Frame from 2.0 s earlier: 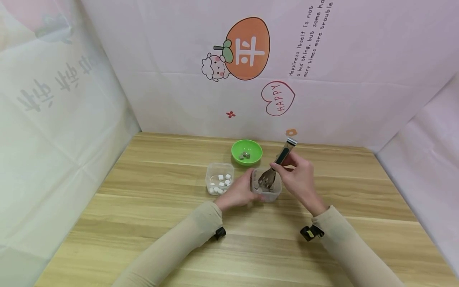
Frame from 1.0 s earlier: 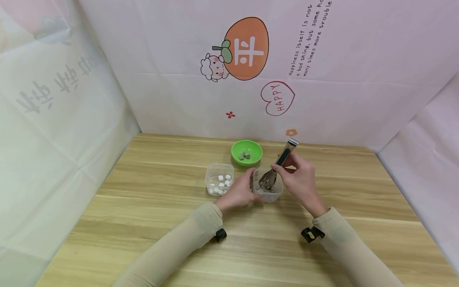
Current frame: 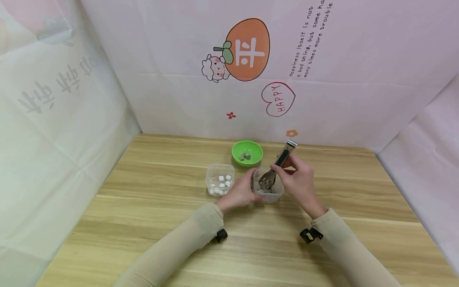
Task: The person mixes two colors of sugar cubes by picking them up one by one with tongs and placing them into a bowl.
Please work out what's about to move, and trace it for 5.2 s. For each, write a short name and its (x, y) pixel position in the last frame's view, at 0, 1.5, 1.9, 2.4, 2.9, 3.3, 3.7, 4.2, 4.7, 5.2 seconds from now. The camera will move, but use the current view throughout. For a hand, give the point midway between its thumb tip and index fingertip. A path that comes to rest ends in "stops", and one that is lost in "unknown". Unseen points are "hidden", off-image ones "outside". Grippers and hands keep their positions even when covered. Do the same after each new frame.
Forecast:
metal tongs with dark grip: (278, 165) (271, 133) (266, 133) (273, 135) (285, 144) (289, 152) (285, 158) (276, 163) (270, 164) (272, 163)
right hand: (280, 164) (271, 130) (267, 131) (273, 133) (284, 141) (290, 150) (287, 157) (278, 161) (270, 162) (272, 159)

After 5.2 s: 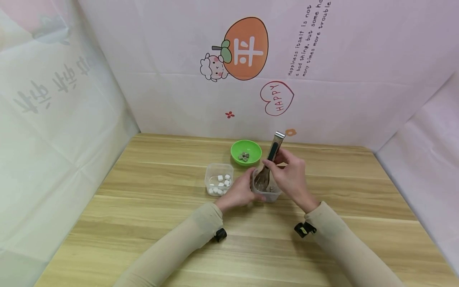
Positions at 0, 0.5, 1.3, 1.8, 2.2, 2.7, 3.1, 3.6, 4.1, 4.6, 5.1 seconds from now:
metal tongs with dark grip: (270, 162) (274, 160) (266, 162) (272, 160) (267, 162) (272, 162) (276, 163) (276, 162) (275, 162) (277, 162) (280, 164)
right hand: (271, 158) (276, 158) (267, 160) (274, 156) (268, 159) (273, 160) (278, 160) (278, 160) (277, 160) (280, 158) (282, 162)

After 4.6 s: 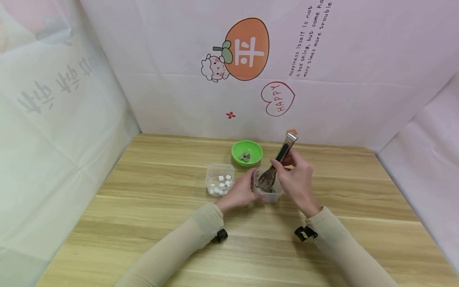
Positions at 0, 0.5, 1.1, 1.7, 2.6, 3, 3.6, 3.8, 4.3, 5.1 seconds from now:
metal tongs with dark grip: (278, 162) (280, 165) (283, 161) (284, 142) (264, 130) (273, 133) (289, 150) (289, 155) (282, 161) (277, 164)
brown sugar cube: hidden hidden hidden (263, 168) (252, 153) (248, 159) hidden hidden hidden hidden
right hand: (280, 159) (283, 163) (286, 158) (287, 138) (266, 126) (275, 129) (291, 147) (293, 152) (284, 159) (280, 161)

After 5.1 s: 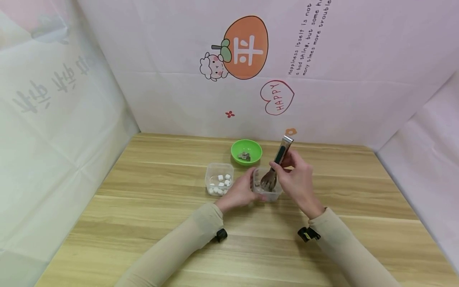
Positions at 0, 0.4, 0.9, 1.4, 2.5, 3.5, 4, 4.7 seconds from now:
metal tongs with dark grip: (277, 163) (276, 163) (279, 161) (285, 142) (264, 131) (279, 162) (274, 163) (271, 162)
brown sugar cube: hidden hidden (267, 183) (266, 167) (249, 158) hidden hidden hidden
right hand: (279, 160) (278, 160) (282, 157) (288, 138) (267, 127) (282, 160) (277, 159) (273, 158)

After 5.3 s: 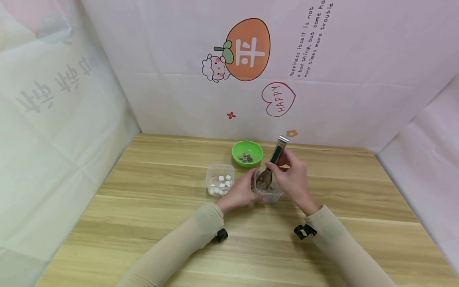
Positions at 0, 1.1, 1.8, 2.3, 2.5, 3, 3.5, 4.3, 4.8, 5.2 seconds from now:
metal tongs with dark grip: (273, 163) (278, 134) (266, 132) (285, 141) (289, 152) (281, 165) stops
brown sugar cube: hidden (260, 158) (250, 159) hidden hidden hidden hidden hidden hidden hidden
right hand: (275, 161) (280, 130) (268, 128) (285, 138) (290, 148) (283, 164) stops

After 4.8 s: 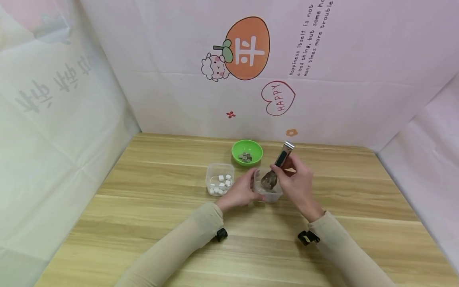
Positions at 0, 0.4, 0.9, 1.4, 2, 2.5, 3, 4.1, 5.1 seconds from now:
metal tongs with dark grip: (278, 166) (278, 166) (283, 159) (280, 139) (264, 129) (268, 130) (284, 146) (279, 167) (273, 165)
brown sugar cube: hidden (268, 185) (269, 179) (263, 160) (252, 152) hidden hidden hidden hidden
right hand: (280, 164) (281, 163) (285, 158) (282, 135) (267, 126) (271, 126) (284, 141) (282, 166) (274, 166)

